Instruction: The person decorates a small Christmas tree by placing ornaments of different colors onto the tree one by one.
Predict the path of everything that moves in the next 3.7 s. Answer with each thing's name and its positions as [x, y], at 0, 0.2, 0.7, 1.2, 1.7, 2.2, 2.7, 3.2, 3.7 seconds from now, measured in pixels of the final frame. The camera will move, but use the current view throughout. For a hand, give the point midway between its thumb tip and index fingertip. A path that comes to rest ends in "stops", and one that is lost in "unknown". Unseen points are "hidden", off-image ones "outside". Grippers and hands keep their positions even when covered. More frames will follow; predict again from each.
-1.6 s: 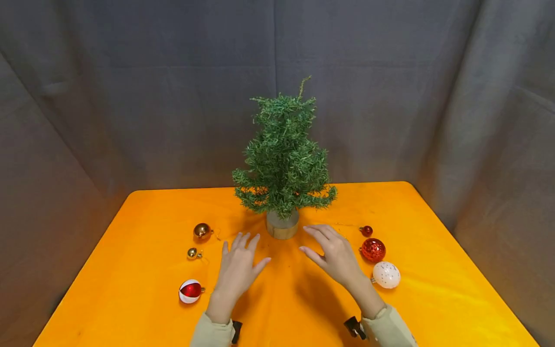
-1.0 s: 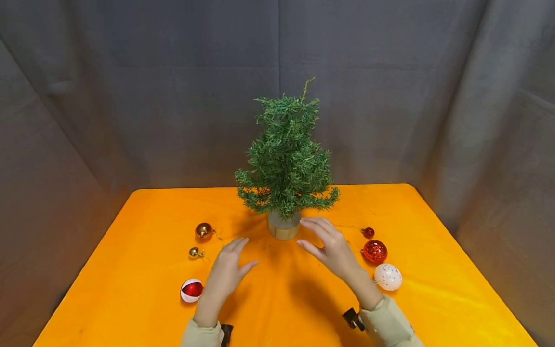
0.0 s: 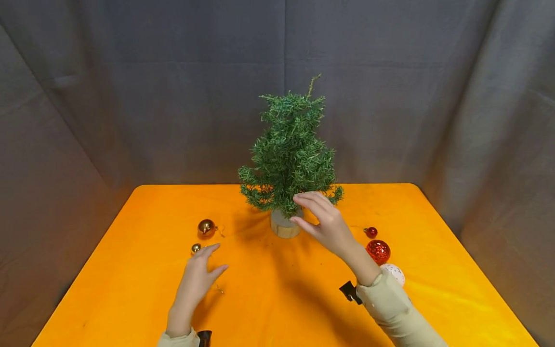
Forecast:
left hand: [229, 251] [224, 252] [210, 256] [199, 261] [199, 267] [202, 271] stops
right hand: [292, 207] [289, 201] [285, 183] [281, 167] [278, 155] [278, 146] stops

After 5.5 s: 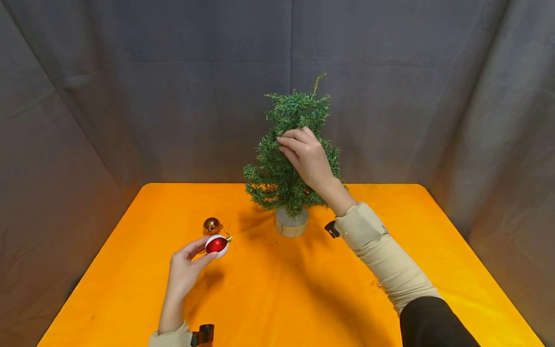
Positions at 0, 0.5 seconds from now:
red and white ball ornament: [217, 247] [225, 232]
left hand: [219, 241] [226, 227]

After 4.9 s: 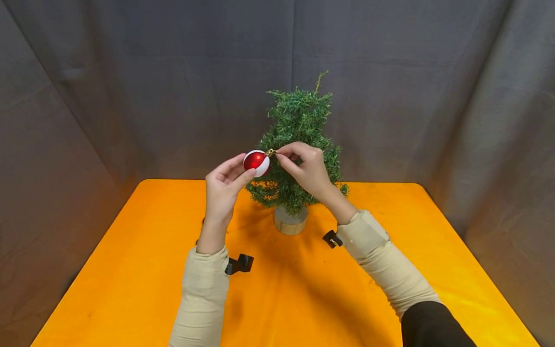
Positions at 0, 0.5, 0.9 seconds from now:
red and white ball ornament: [256, 163] [258, 169] [262, 174]

